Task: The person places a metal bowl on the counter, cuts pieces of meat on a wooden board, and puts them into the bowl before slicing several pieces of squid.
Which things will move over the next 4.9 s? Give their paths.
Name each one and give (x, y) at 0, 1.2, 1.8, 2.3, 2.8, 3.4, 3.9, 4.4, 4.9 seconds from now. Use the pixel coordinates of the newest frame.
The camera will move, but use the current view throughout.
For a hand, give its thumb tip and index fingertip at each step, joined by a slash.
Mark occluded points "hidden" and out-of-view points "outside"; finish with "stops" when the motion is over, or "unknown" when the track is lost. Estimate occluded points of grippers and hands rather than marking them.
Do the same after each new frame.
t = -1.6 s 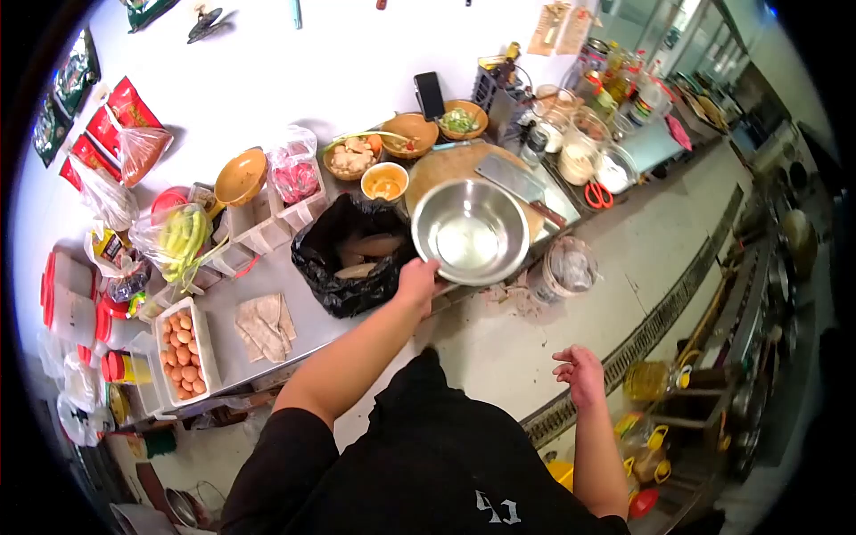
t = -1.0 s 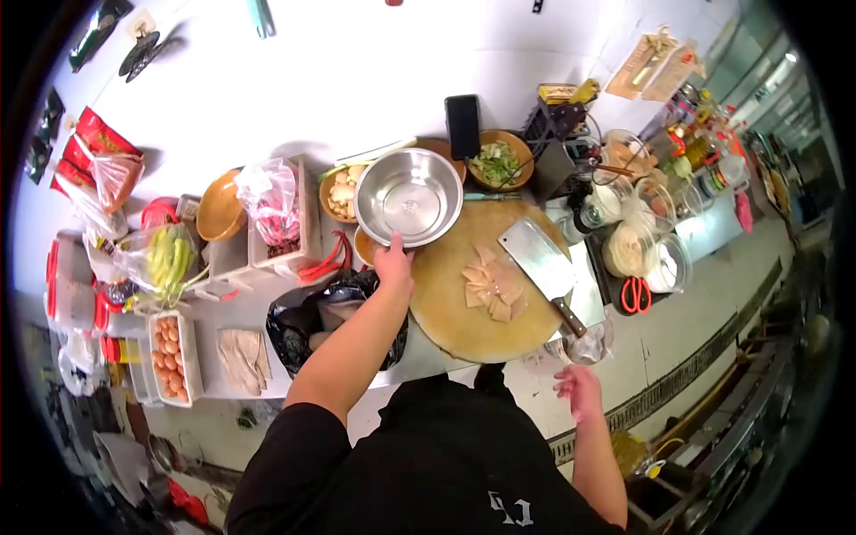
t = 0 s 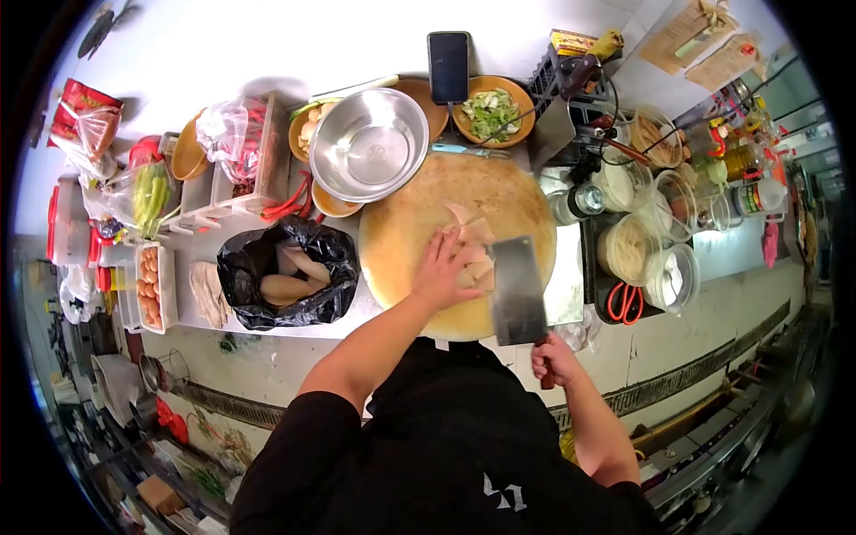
stainless steel bowl: (369, 144) (369, 144) (369, 144) (369, 144) (369, 146) (584, 291) (652, 247) stops
cleaver with wooden handle: (519, 294) (451, 200) (492, 256) (439, 207) (486, 261) (470, 251) stops
pile of cut squid pieces: (469, 246) (387, 145) (370, 139) (370, 139) (372, 148) (591, 304) (646, 251) stops
left hand: (478, 291)/(470, 244) (365, 135)/(357, 138) (492, 235)/(476, 202) (373, 134)/(369, 125) (364, 186)/(373, 190) (529, 302)/(530, 298) (412, 293)/(415, 283) (293, 315)/(282, 306) (303, 251)/(281, 251)
right hand: (535, 353)/(535, 344) (463, 293)/(468, 279) (500, 314)/(504, 307) (463, 301)/(461, 284) (504, 323)/(507, 300) (595, 340)/(598, 322) (653, 290)/(649, 286) (522, 302)/(531, 289) (506, 304)/(512, 293)

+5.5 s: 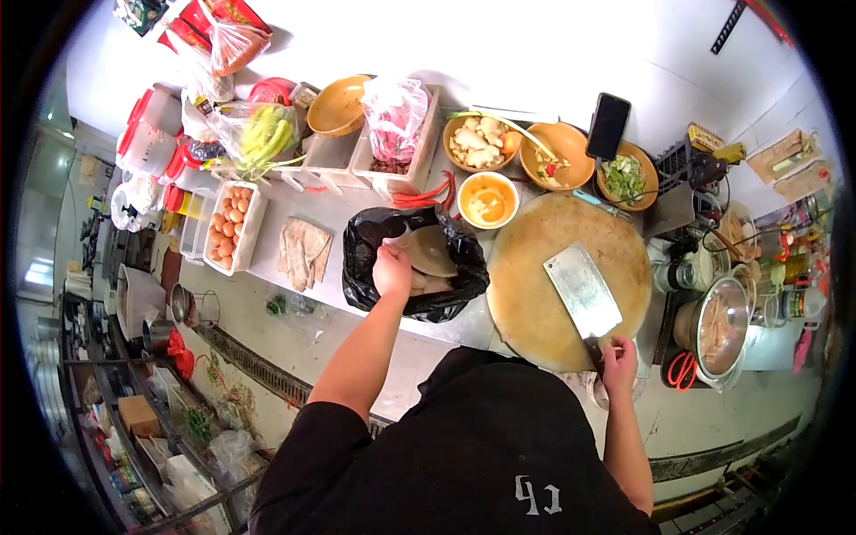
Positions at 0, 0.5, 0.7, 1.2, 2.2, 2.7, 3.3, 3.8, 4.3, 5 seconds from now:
cleaver with wooden handle: (583, 293) (584, 293) (584, 293) (594, 302) (604, 347) (604, 328) (587, 327) (571, 323) (565, 313) (621, 344)
pale squid body: (424, 250) (389, 239) (406, 247) (529, 284) (552, 281) (550, 280) (542, 285) (539, 285) (534, 279) (542, 253)
left hand: (400, 251)/(393, 253) (389, 244)/(382, 245) (395, 244)/(391, 240) (532, 290)/(525, 286) (585, 317)/(584, 313) (581, 317)/(583, 314) (560, 313)/(565, 301) (543, 308)/(558, 289) (537, 296)/(553, 282) (557, 314)/(574, 303)
right hand: (608, 346)/(612, 339) (605, 353)/(613, 345) (592, 364)/(603, 350) (601, 372)/(613, 361) (597, 392)/(593, 403) (596, 372)/(593, 386) (584, 371)/(582, 384) (571, 366)/(571, 381) (564, 357)/(569, 370) (614, 398)/(621, 403)

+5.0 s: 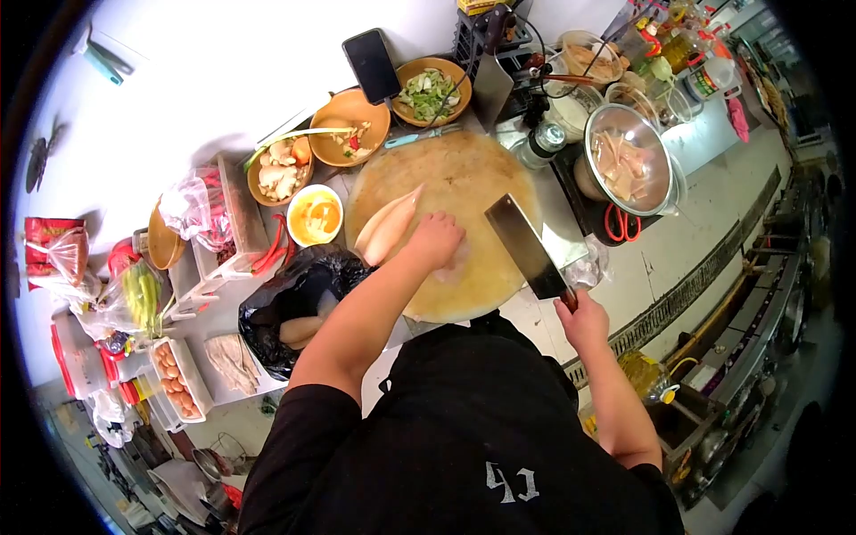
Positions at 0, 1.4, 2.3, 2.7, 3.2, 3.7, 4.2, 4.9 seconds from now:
cleaver with wooden handle: (527, 249) (468, 239) (486, 276) (460, 246) (555, 248) (545, 248) (520, 255) (532, 257)
thin squid fin: (451, 261) (469, 241) (465, 253) (464, 253) (474, 253) (496, 236) (498, 239) (490, 241)
left hand: (447, 264)/(456, 242) (461, 262)/(463, 246) (455, 270)/(453, 260) (457, 272)/(456, 262) (511, 202)/(516, 190) (495, 245)/(500, 241) (490, 262)/(500, 246) (495, 264)/(481, 230)
right hand: (558, 302)/(571, 300) (503, 280)/(510, 273) (532, 314)/(532, 309) (499, 286)/(503, 286) (573, 305)/(567, 306) (568, 307)/(563, 306) (548, 302)/(548, 302) (569, 282)/(575, 317)

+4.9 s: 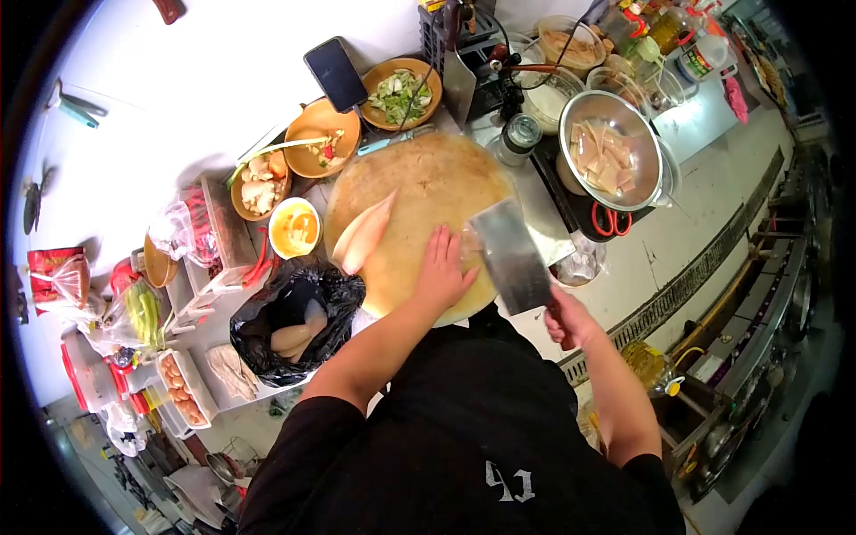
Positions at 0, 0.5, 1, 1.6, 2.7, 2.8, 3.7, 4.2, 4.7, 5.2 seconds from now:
cleaver with wooden handle: (512, 258) (522, 254) (647, 240) (501, 242) (477, 251) (476, 251) (484, 264) (452, 234) (435, 232) (459, 246)
pale squid body: (364, 234) (364, 234) (364, 234) (420, 241) (441, 235) (439, 235) (463, 255) (441, 245) stops
thin squid fin: (468, 243) (506, 217) (601, 161) hidden hidden hidden hidden hidden hidden hidden
left hand: (473, 267)/(456, 234) (513, 211)/(495, 177) (591, 181)/(595, 165) (399, 242)/(398, 237) (411, 199)/(409, 194) (403, 183)/(399, 181) (469, 196)/(463, 191) (421, 214)/(414, 219) (412, 211)/(409, 213) (415, 219)/(410, 219)
right hand: (553, 283)/(559, 320) (554, 278)/(551, 319) (648, 313)/(626, 321) (540, 290)/(541, 309) (513, 298)/(512, 306) (512, 298)/(511, 304) (510, 301)/(510, 302) (489, 283)/(493, 286) (471, 272)/(481, 272) (496, 291)/(504, 288)

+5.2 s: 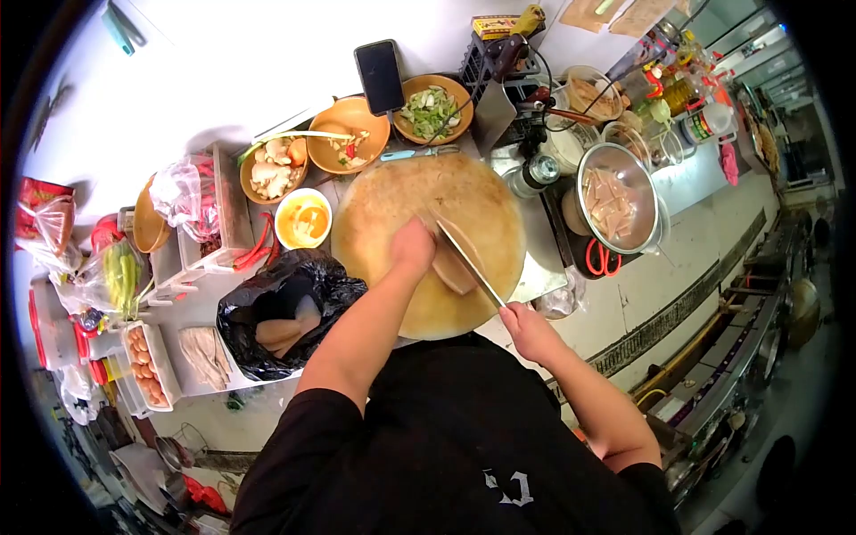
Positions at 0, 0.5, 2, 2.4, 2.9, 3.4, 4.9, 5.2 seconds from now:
cleaver with wooden handle: (471, 265) (447, 233) (469, 280) (530, 264) (499, 273) (503, 273) (461, 285) (454, 285)
pale squid body: (451, 259) (444, 257) (383, 234) stops
pale squid half: hidden (455, 223) (455, 223) (476, 241) (423, 276) (438, 280) stops
left hand: (427, 232)/(422, 231) (434, 241)/(424, 240) (376, 195)/(375, 191) (466, 238)/(464, 230) (398, 266)/(394, 265) (422, 281)/(433, 268) (433, 294)/(433, 278) (429, 293)/(429, 279)
right hand: (501, 311)/(505, 310) (476, 276)/(480, 283) (505, 319)/(507, 316) (548, 322)/(544, 323) (530, 324)/(527, 324) (535, 320)/(535, 320) (498, 313)/(506, 312) (493, 313)/(503, 313)

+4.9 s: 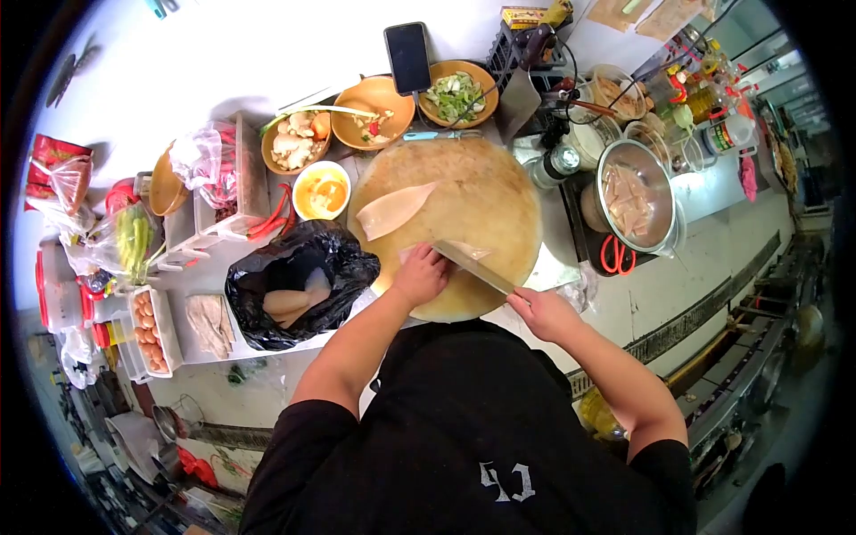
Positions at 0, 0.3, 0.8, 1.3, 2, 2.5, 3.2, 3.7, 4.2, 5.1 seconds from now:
cleaver with wooden handle: (475, 267) (468, 266) (452, 264) (444, 265) (434, 270) (419, 270) (412, 276) (405, 277) (410, 283) (410, 287)
pale squid half: (452, 255) (449, 256) (442, 251) (439, 250) (432, 253) (424, 249) (423, 254) (419, 253) stops
left hand: (445, 276)/(447, 260) (441, 274)/(443, 260) (429, 274)/(431, 259) (420, 276)/(423, 262) (409, 279)/(412, 266) (400, 281)/(405, 269) (394, 284)/(399, 272) (391, 283)/(394, 271) stops
right hand: (510, 298)/(517, 299) (504, 298)/(514, 299) (490, 294)/(502, 296) (483, 294)/(496, 297) (472, 299)/(486, 301) (459, 296)/(475, 300) (452, 300)/(467, 305) (446, 299)/(461, 302) (443, 306)/(458, 312) (447, 308)/(462, 314)

